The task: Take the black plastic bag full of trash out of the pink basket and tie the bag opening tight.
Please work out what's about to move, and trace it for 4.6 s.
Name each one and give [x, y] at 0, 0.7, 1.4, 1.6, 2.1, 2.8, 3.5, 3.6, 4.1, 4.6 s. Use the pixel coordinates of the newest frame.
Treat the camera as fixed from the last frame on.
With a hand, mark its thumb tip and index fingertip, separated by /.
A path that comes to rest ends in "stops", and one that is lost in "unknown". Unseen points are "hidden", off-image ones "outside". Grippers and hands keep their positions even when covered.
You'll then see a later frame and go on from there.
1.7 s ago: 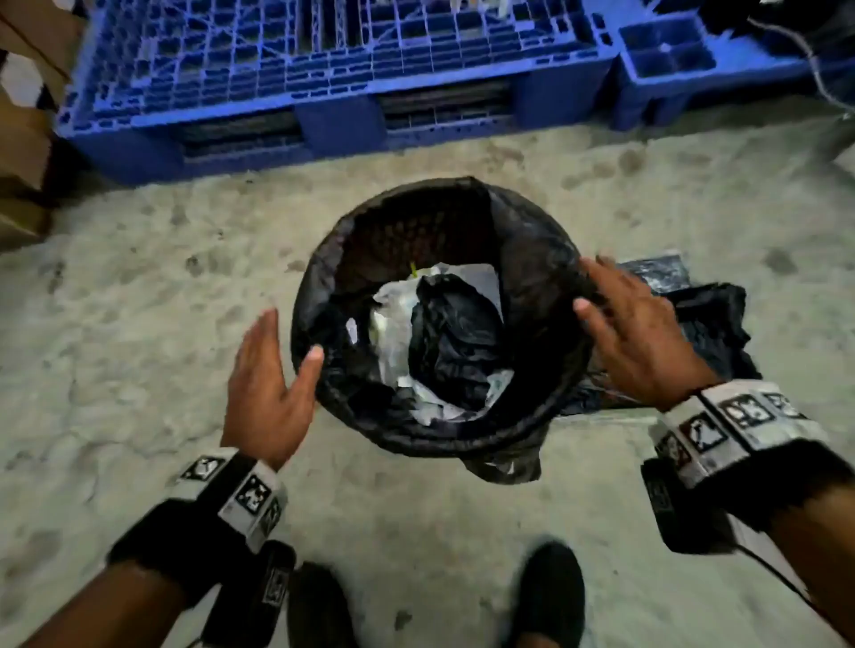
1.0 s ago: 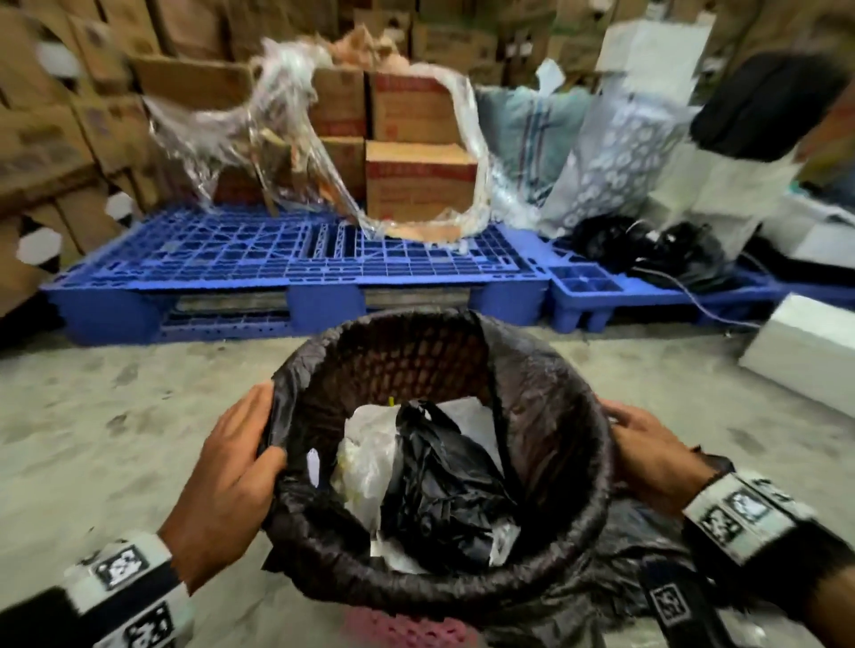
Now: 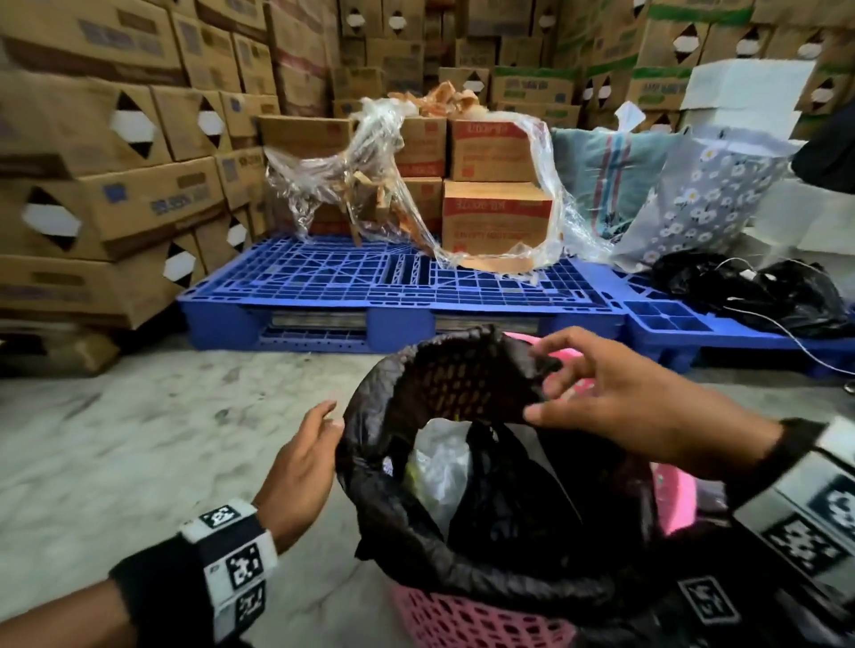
full black trash bag: [494, 488] [458, 461] [480, 436] [477, 440] [482, 465] [513, 455] [489, 459] [489, 465] [492, 477] [490, 478]
left hand: [342, 416]/[345, 401] [290, 350]/[300, 328] [468, 343]/[508, 335] [458, 345]/[443, 347] [386, 405]/[381, 392] [541, 328]/[521, 377] [487, 355]/[452, 389] [484, 368]/[442, 396] [493, 388]/[485, 416] [480, 358]/[490, 372]
right hand: [518, 413]/[522, 365] [544, 332]/[529, 288] [484, 362]/[477, 363] [524, 380]/[528, 387] [589, 332]/[611, 369] [540, 314]/[550, 306] [494, 401]/[511, 406] [502, 387]/[505, 387] [511, 385]/[508, 387] [511, 380]/[513, 375]

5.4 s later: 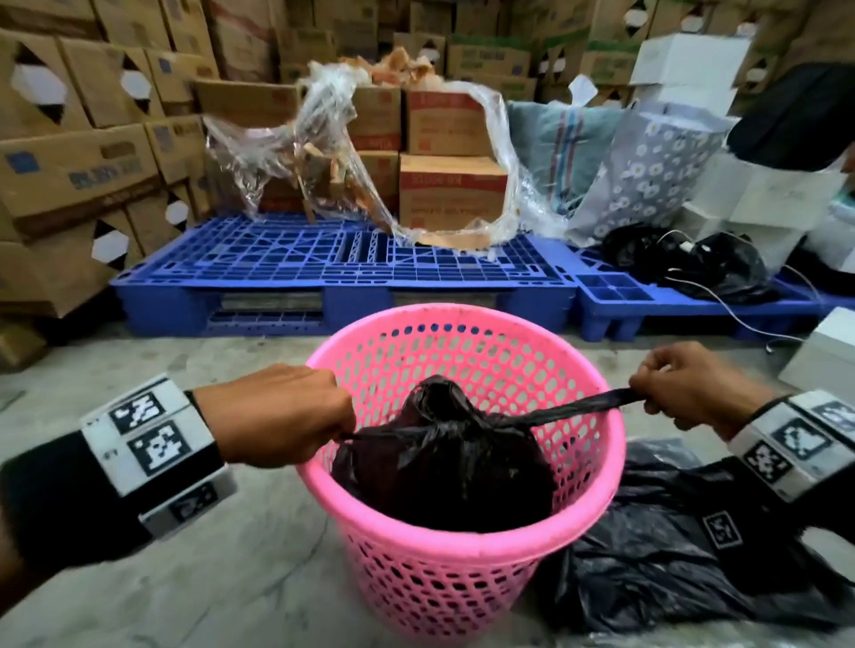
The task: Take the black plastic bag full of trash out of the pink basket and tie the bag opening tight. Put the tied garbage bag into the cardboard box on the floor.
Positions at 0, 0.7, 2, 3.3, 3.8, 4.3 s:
full black trash bag: [448, 461] [442, 456] [435, 458] [444, 454] [457, 370] hidden
left hand: [345, 419]/[357, 421] [453, 343]/[467, 362] [445, 352]/[450, 371] [428, 354]/[425, 366] [455, 285]/[450, 282] unknown
right hand: [634, 379]/[637, 389] [470, 303]/[451, 303] [441, 365]/[454, 377] [529, 380]/[526, 315] [584, 357]/[564, 342] unknown

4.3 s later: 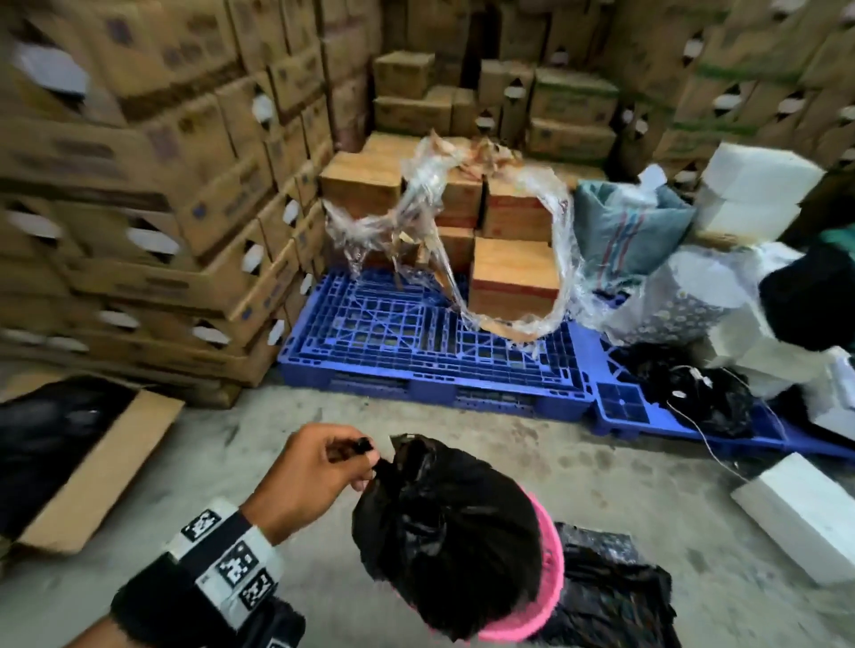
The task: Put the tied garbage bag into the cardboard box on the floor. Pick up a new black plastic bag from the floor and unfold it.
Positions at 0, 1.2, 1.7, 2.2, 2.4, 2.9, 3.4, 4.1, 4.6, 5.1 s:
empty black plastic bag: [608, 601] [608, 601] [608, 601] [608, 601] [608, 601] [608, 601] [608, 601] [590, 602] [649, 626] [622, 616]

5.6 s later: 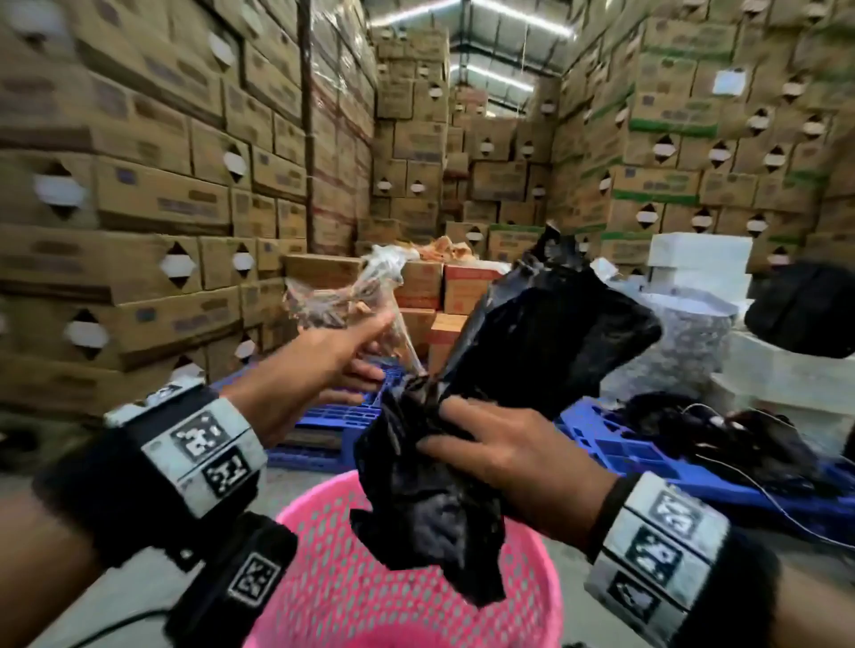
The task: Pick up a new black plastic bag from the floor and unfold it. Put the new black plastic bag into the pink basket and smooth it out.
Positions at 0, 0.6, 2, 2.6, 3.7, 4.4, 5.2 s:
empty black plastic bag: [488, 401] [374, 483] [396, 614] outside [403, 640] [410, 629] outside
pink perforated plastic basket: [407, 575] [407, 575] [407, 575] [407, 575] [407, 575] [407, 575] outside
left hand: [403, 315]/[399, 355] [370, 466]/[345, 471] [289, 600]/[285, 605] outside [267, 542]/[273, 550] [265, 572]/[280, 533] [242, 573]/[257, 528]
right hand: [441, 465]/[429, 452] [441, 438]/[453, 369] [509, 609]/[479, 608] outside [510, 548]/[535, 554] [528, 543]/[522, 547] [535, 608]/[545, 599]

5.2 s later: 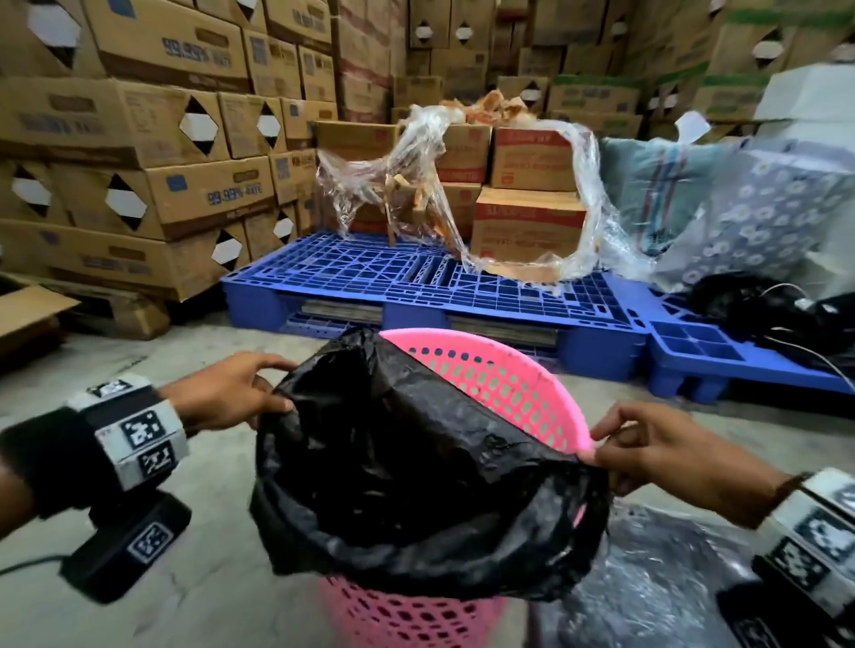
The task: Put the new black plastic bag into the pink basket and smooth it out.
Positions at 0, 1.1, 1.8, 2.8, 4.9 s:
empty black plastic bag: [421, 481] [370, 411] [399, 416] [396, 454] [472, 500]
pink perforated plastic basket: [427, 494] [413, 498] [389, 517] [389, 517] [434, 511]
left hand: [291, 410]/[302, 374] [264, 429]/[297, 418] [331, 487]/[309, 476] [258, 584]/[268, 580] [329, 431]/[337, 388]
right hand: [585, 458]/[597, 451] [460, 546]/[432, 509] [428, 519]/[429, 462] [521, 551]/[530, 558] [436, 563]/[398, 520]

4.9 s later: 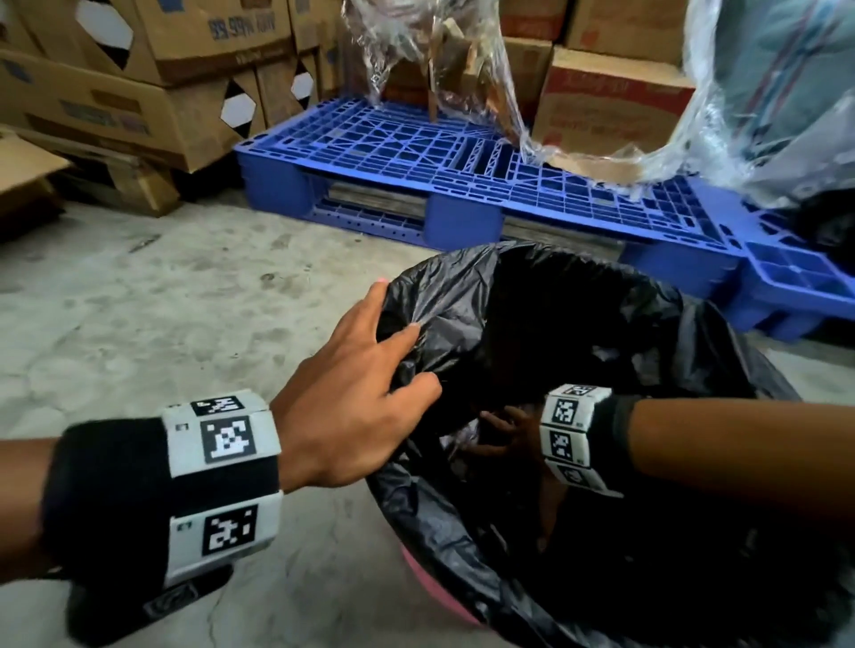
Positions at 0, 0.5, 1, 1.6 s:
empty black plastic bag: [574, 448] [580, 435] [582, 444] [591, 432]
pink perforated plastic basket: [561, 474] [577, 450] [586, 454] [548, 492]
left hand: [437, 369]/[428, 305] [442, 373]/[431, 388] [436, 387]/[408, 399] [453, 349]/[463, 307]
right hand: [512, 499]/[465, 448] [493, 493]/[449, 442] [541, 430]/[501, 389] [828, 507]/[803, 398]

